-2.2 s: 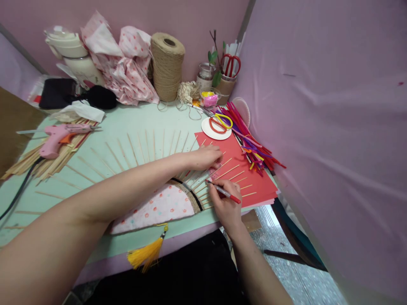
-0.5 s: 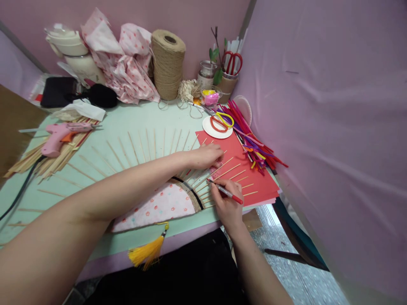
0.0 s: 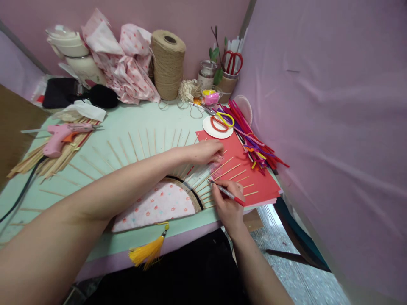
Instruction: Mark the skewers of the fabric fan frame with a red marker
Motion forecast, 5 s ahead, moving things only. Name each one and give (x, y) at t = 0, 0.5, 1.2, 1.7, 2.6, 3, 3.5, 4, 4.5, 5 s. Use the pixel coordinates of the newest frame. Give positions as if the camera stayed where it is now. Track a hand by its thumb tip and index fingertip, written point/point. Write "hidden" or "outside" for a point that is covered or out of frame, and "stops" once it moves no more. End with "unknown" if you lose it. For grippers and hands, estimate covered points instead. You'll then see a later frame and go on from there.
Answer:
red marker: (227, 192) (226, 192) (226, 192) (229, 196) (219, 185) stops
right hand: (214, 184)/(214, 185) (213, 184)/(214, 185) (213, 184)/(213, 185) (214, 185)/(215, 185) (207, 179)/(207, 180) stops

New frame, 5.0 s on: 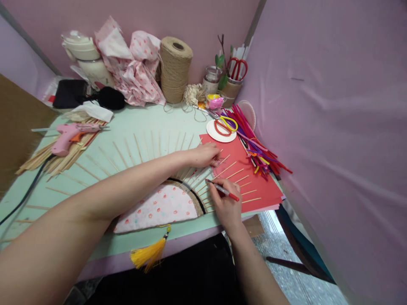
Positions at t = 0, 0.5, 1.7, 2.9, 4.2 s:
red marker: (223, 190) (225, 191) (224, 191) (218, 184) (217, 183)
clear plastic ruler: (203, 175) (203, 165) (196, 171) stops
left hand: (217, 165)/(215, 161) (216, 148)/(216, 145) (213, 156)/(212, 152) (210, 161)/(210, 158) (210, 161)/(209, 158)

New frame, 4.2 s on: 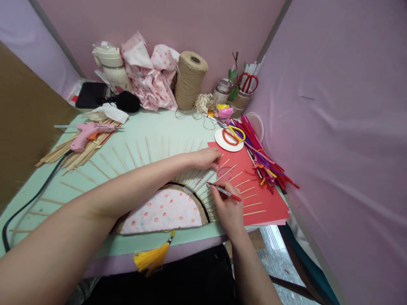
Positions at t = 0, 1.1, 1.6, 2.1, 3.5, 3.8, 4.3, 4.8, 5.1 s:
left hand: (217, 169)/(217, 166) (217, 169)/(217, 165) (218, 169)/(217, 165) (218, 169)/(217, 165) (218, 169)/(217, 165) (217, 168)/(217, 165) (218, 160)/(217, 157) (214, 159)/(214, 155) (214, 161)/(213, 157)

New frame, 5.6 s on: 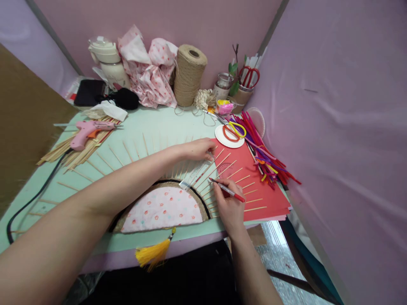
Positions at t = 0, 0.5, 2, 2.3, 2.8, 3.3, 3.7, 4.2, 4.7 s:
red marker: (227, 190) (229, 190) (220, 181) stops
left hand: (211, 160)/(212, 155) (211, 162)/(212, 156) (210, 162)/(212, 157) (210, 162)/(211, 158) (211, 162)/(211, 158) (211, 162)/(212, 157) (206, 150)/(208, 146) (206, 153)/(207, 149) (206, 153)/(207, 149)
right hand: (216, 183)/(215, 183) (216, 183)/(217, 183) (209, 177)/(209, 179) stops

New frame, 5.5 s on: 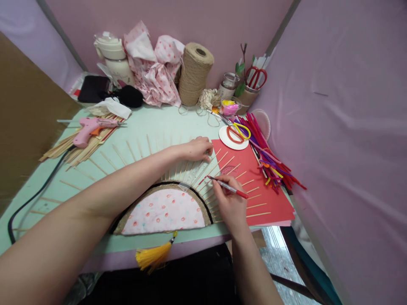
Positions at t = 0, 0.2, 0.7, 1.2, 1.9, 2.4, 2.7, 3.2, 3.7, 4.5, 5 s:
red marker: (228, 186) (226, 181) (220, 178) (220, 179) (219, 179) (224, 179) stops
clear plastic ruler: (196, 172) (197, 172) (197, 172) (197, 172) (197, 173) (195, 166) (192, 166) (192, 167) (190, 174) stops
left hand: (208, 160)/(209, 155) (208, 161)/(209, 155) (208, 161)/(209, 155) (208, 161)/(209, 155) (208, 161)/(209, 155) (206, 152)/(207, 147) (203, 150)/(204, 145) (202, 151)/(203, 147) (203, 160)/(203, 154) stops
right hand: (215, 180)/(215, 181) (212, 177)/(212, 178) stops

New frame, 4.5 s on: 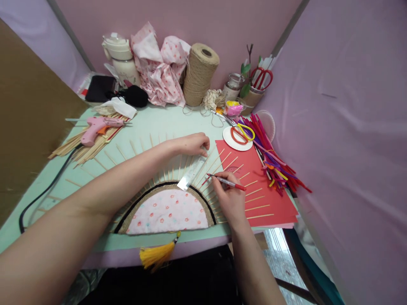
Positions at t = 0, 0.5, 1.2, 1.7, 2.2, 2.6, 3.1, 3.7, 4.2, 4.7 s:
red marker: (226, 181) (228, 182) (219, 178) stops
right hand: (214, 177)/(214, 178) (214, 177)/(215, 178) (206, 175)/(207, 176) stops

